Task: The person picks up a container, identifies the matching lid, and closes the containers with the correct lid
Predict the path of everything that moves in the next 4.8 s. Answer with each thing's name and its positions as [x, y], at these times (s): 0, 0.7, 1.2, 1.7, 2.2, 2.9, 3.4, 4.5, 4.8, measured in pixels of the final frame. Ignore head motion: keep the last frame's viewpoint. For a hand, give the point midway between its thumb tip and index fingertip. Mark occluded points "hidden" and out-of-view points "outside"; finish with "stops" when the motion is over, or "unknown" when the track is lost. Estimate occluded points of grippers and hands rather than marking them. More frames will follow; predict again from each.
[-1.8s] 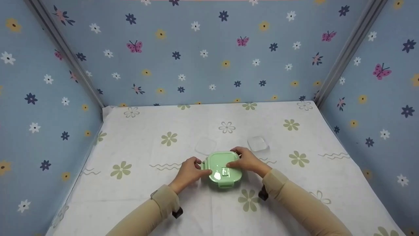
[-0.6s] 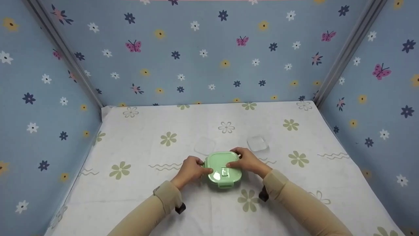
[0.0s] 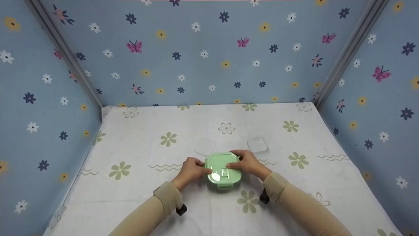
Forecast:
right hand: [223, 156] [223, 156] [223, 156] [223, 156] [223, 156] [223, 156] [224, 155] [232, 157] [232, 159]

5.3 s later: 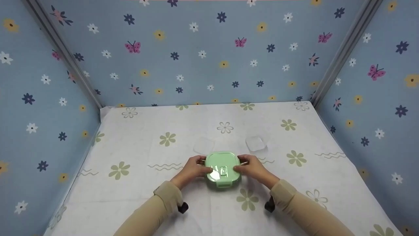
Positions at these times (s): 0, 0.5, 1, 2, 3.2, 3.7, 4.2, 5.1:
food container with green lid: [223, 168] [222, 168] [222, 168] [206, 166] [184, 167] [178, 167] stops
left hand: [207, 161] [206, 161] [206, 161] [190, 159] [169, 158] [164, 158] stops
right hand: [230, 160] [230, 160] [230, 160] [213, 159] [193, 160] [189, 160] [186, 159] [185, 160]

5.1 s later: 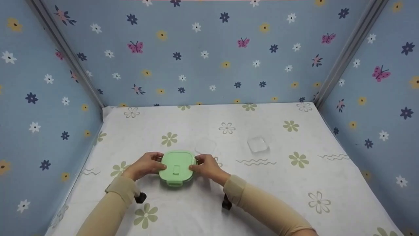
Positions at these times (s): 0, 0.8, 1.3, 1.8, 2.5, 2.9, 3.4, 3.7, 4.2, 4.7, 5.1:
right hand: [187, 160] [193, 157] [200, 154] [207, 152] [213, 150] [216, 148] [220, 145] [223, 143] [229, 139] [237, 135] [241, 133]

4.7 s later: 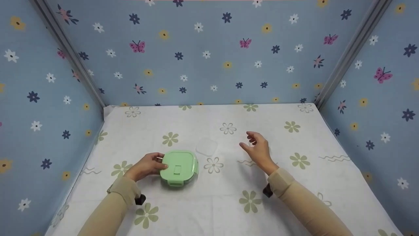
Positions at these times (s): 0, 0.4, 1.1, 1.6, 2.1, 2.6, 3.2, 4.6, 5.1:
right hand: [238, 135] [243, 133] [251, 133] [255, 133] [259, 134] [261, 137] [260, 137] [257, 135] [256, 136]

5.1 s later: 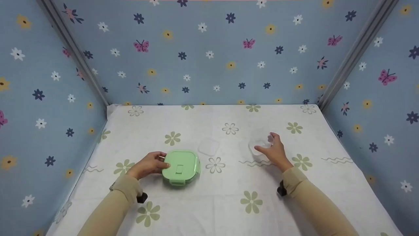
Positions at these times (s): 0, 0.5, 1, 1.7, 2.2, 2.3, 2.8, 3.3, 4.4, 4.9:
small clear plastic container: [260, 143] [257, 145] [255, 146] [251, 149] [248, 150] [247, 150] [244, 152] [241, 154] [234, 159] [233, 164]
left hand: [166, 158] [166, 158] [166, 158] [168, 150] [170, 142] [172, 142] [184, 142] [197, 145] [216, 155] [219, 155]
right hand: [258, 136] [255, 138] [253, 140] [248, 143] [245, 145] [245, 146] [241, 148] [238, 150] [232, 157] [231, 160]

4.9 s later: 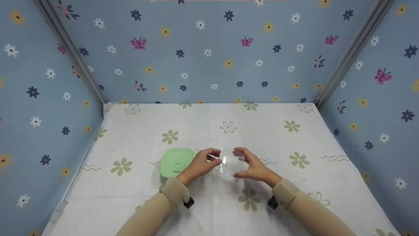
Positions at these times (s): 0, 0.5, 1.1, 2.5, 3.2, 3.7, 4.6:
left hand: [217, 154] [216, 158] [218, 159] [220, 160] [213, 145] [212, 139] [206, 132]

